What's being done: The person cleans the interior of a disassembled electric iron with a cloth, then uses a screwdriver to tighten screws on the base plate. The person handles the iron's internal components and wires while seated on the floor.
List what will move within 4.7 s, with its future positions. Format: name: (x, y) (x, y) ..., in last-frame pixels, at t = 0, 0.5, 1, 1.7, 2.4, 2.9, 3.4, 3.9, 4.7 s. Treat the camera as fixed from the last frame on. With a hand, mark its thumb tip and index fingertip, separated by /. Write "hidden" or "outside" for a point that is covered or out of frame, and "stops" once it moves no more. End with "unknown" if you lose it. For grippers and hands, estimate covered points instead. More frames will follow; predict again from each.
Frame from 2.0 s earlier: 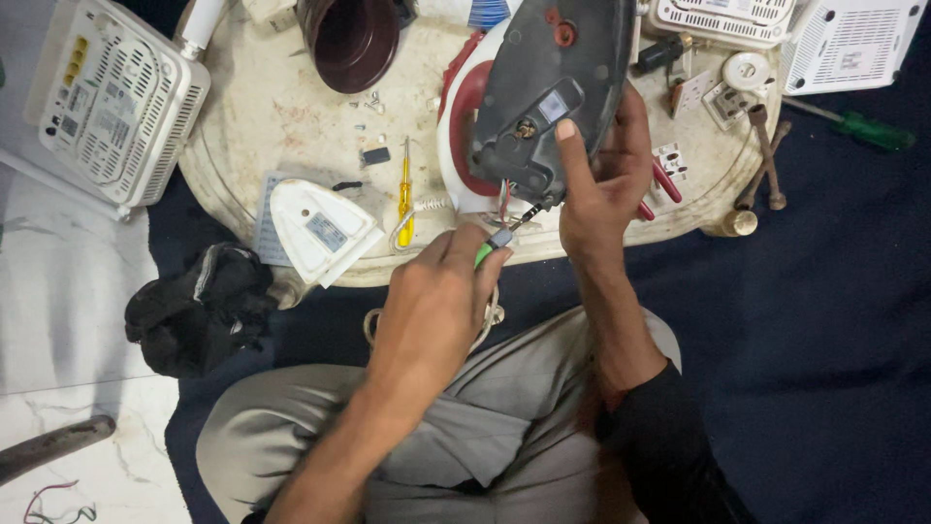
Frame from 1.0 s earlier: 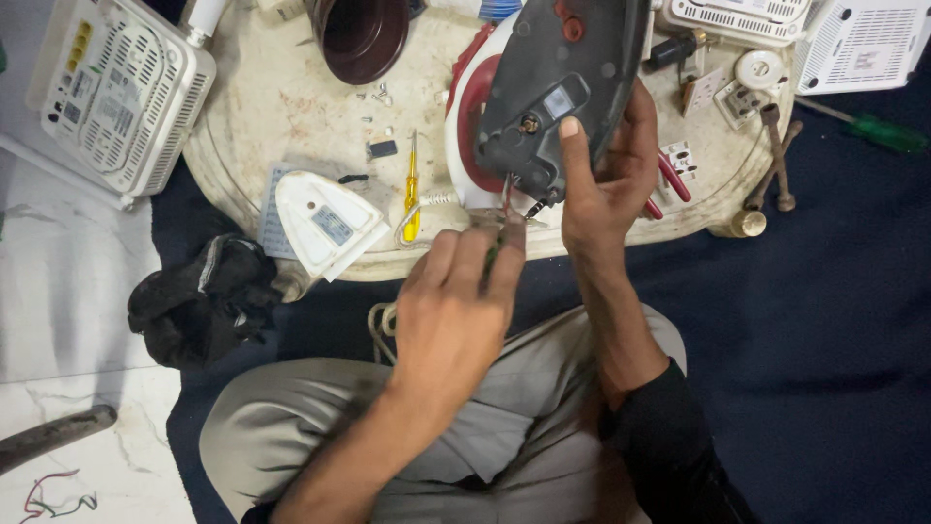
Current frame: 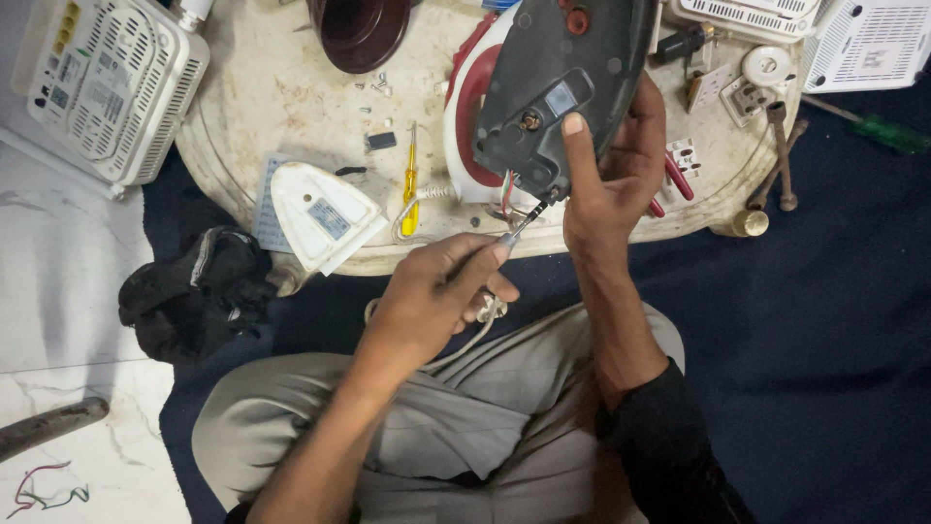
green-handled screwdriver: (503, 245) (500, 233) (483, 231) (483, 240) (476, 242) (476, 229) (479, 214) (502, 191) (504, 173)
dark grey iron base plate: (563, 82) (552, 84) (528, 92) (528, 102) (495, 125) (474, 140) (480, 139) (487, 145) (489, 132)
red and white iron body: (470, 108) (470, 108) (461, 96) (476, 95) (542, 64) (536, 98) stops
left hand: (499, 255)/(509, 261) (480, 273)/(490, 220) (488, 239)/(482, 205) (500, 242)/(497, 205) (492, 246)/(488, 217) (487, 235)/(484, 207) (493, 220)/(486, 197) (493, 211)/(493, 192) (542, 164)/(521, 130)
right hand: (572, 123)/(617, 77) (560, 127)/(610, 78) (551, 117)/(581, 70) (546, 125)/(582, 75) (514, 147)/(541, 90) (517, 156)/(510, 117) (561, 178)/(567, 166) (533, 212)/(554, 168) (529, 197)/(546, 154)

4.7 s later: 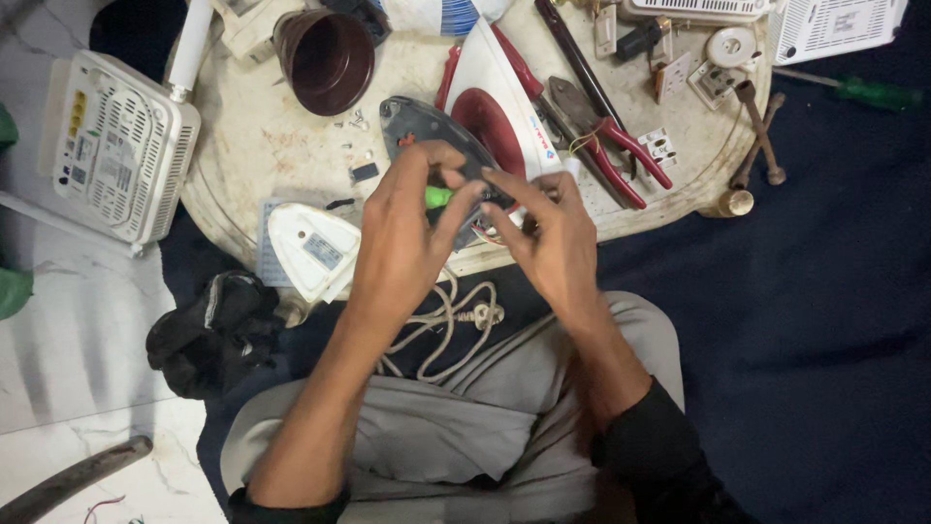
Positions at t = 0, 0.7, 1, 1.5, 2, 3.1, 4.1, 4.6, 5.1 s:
green-handled screwdriver: (444, 196) (443, 182) (437, 177) (447, 176) (447, 176) (439, 200) (420, 192) stops
left hand: (477, 184)/(453, 155) (467, 192)/(457, 161) (457, 176)/(422, 146) (459, 185)/(446, 150) (457, 182)/(428, 153) (431, 207)/(426, 177) (412, 191)/(385, 171) (415, 194)/(402, 165) (419, 199)/(395, 167)
right hand: (488, 212)/(496, 170) (489, 207)/(484, 186) (491, 205)/(485, 185) (485, 210)/(478, 190) stops

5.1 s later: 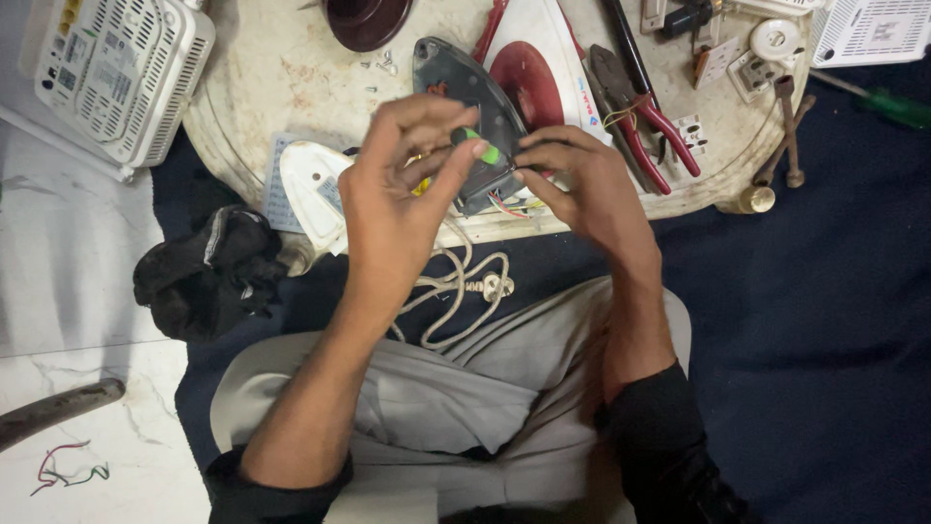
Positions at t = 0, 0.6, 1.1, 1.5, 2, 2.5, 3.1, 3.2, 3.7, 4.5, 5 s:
green-handled screwdriver: (482, 148) (470, 146) (470, 154) (460, 156) (457, 163) (466, 169) (474, 175) (476, 177) (491, 179) (502, 171) (477, 175)
left hand: (475, 151)/(453, 111) (459, 149)/(453, 112) (466, 155)/(463, 121) (474, 148)/(437, 152) (483, 154)/(447, 155) (481, 174)/(463, 163) (478, 188)/(468, 177) (478, 192)/(469, 179) (484, 192)/(484, 182) (505, 181)/(480, 170) (491, 167)/(461, 163)
right hand: (520, 179)/(520, 157) (535, 179)/(514, 148) (513, 188)/(511, 158) (513, 179)/(512, 157) (513, 181)/(515, 159) (529, 201)/(518, 143) (531, 195)/(525, 142) (528, 193)/(521, 143) (528, 193)/(522, 140) (517, 182)/(517, 160) (513, 180)/(518, 157)

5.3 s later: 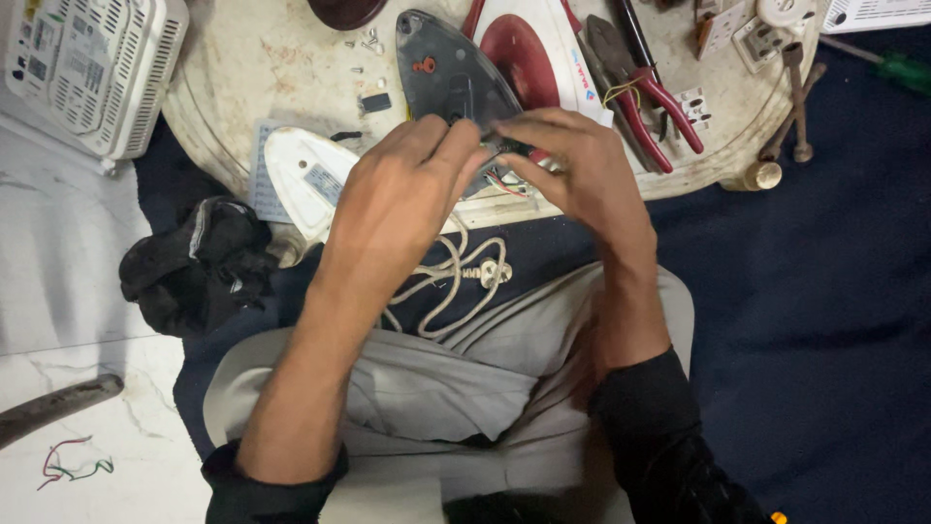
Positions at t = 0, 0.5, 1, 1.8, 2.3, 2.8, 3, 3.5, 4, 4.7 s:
green-handled screwdriver: (477, 151) (455, 152) (489, 154) (501, 152) (484, 154) (477, 126) (490, 132) (490, 134) (514, 144) (527, 130)
left hand: (488, 162)/(462, 153) (483, 144)/(440, 132) (499, 167)/(479, 152) (499, 170)/(476, 164) (466, 167)/(463, 162) (498, 137)/(477, 110) (514, 130)/(491, 101) (516, 136)/(480, 116) (527, 158)/(516, 121) (543, 138)/(513, 108)
right hand: (505, 165)/(503, 129) (500, 161)/(505, 136) (506, 164)/(508, 138) (513, 163)/(510, 134) (510, 161)/(513, 137) (512, 151)/(518, 130) (517, 150)/(517, 128) (517, 153)/(520, 132) (516, 153)/(523, 133) (524, 155)/(524, 137)

